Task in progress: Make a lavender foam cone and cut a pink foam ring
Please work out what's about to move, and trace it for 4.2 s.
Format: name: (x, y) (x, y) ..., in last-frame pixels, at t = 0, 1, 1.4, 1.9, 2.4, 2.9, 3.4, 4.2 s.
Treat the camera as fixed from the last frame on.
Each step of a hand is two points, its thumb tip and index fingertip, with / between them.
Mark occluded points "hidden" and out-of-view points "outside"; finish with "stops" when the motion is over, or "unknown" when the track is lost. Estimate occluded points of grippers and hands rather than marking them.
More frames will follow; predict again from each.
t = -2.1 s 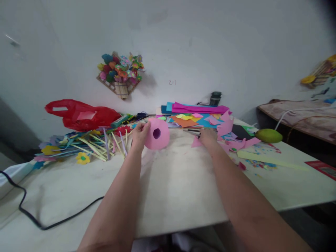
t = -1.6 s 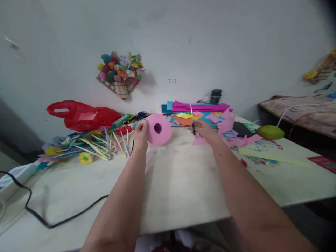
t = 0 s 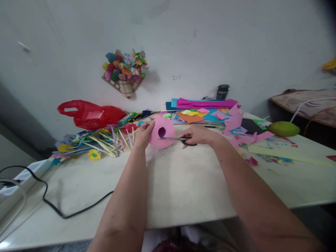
lavender foam cone with pink ring brim: (162, 132) (162, 131) (161, 129) (161, 128) (162, 128) (161, 127) stops
right hand: (186, 144)/(181, 142) (183, 144)/(180, 142) (183, 143)/(180, 140) (183, 142)/(180, 140) (182, 142)/(179, 139) (183, 139)/(180, 138) (182, 140)/(179, 138) (180, 140)/(179, 137)

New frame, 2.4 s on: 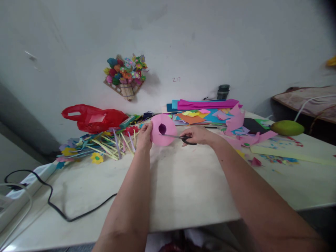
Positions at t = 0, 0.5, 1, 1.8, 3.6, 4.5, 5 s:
lavender foam cone with pink ring brim: (163, 130) (162, 129) (163, 127) (164, 127) (165, 124) stops

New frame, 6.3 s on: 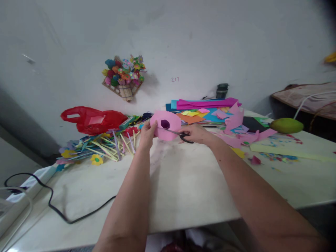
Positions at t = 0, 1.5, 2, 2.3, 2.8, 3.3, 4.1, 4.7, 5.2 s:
lavender foam cone with pink ring brim: (166, 125) (167, 122) (167, 121) stops

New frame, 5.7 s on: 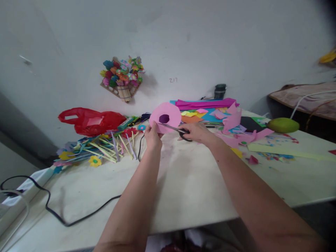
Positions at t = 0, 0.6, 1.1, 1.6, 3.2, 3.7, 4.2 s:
lavender foam cone with pink ring brim: (165, 118) (166, 118) (166, 117) (166, 117) (164, 121) (170, 125) (168, 134)
black-handled scissors: (177, 130) (178, 130) (178, 129) (178, 129) hidden (186, 121) (181, 125)
left hand: (155, 120)/(154, 127) (156, 120)/(154, 127) (156, 120)/(155, 126) (156, 120)/(156, 126) (154, 125)/(155, 129) (159, 126)/(159, 132) (151, 125)/(157, 128)

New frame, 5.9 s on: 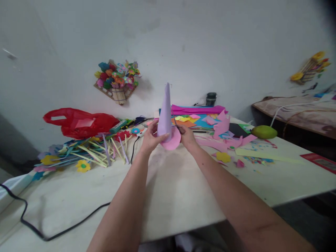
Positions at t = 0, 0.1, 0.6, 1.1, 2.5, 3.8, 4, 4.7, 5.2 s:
lavender foam cone with pink ring brim: (167, 128) (168, 128) (151, 133) (154, 133) (167, 143) (170, 145) (172, 141) (172, 139) (167, 134)
black-handled scissors: (176, 125) (176, 125) (178, 129) (181, 134) (194, 142) stops
left hand: (168, 135)/(161, 121) (170, 137)/(163, 121) (144, 130)/(146, 127) (148, 130)/(150, 127) (163, 131)/(167, 131) (166, 134)/(168, 138) (158, 128)/(166, 133) (170, 139)/(167, 129) (167, 132)/(161, 128)
right hand: (174, 131)/(173, 125) (174, 130)/(174, 126) (173, 130)/(174, 129) (182, 138)/(183, 137) (170, 137)/(165, 127) (173, 128)/(170, 131) (177, 125)/(172, 130) unknown

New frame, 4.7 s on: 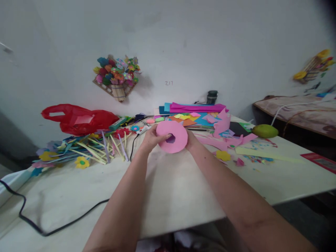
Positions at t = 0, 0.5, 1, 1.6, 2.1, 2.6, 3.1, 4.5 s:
lavender foam cone with pink ring brim: (172, 137) (167, 132) (159, 127) (146, 127) (147, 128) (148, 128) (159, 128) (161, 131)
black-handled scissors: (193, 140) (193, 140) (193, 140) (185, 138) (185, 131) (176, 126) (175, 128) (182, 124)
left hand: (170, 136)/(167, 127) (167, 129)/(161, 125) (157, 124)/(152, 121) (144, 124)/(138, 125) (145, 125)/(137, 127) (146, 125)/(136, 129) (153, 123)/(148, 127) (156, 125)/(153, 127)

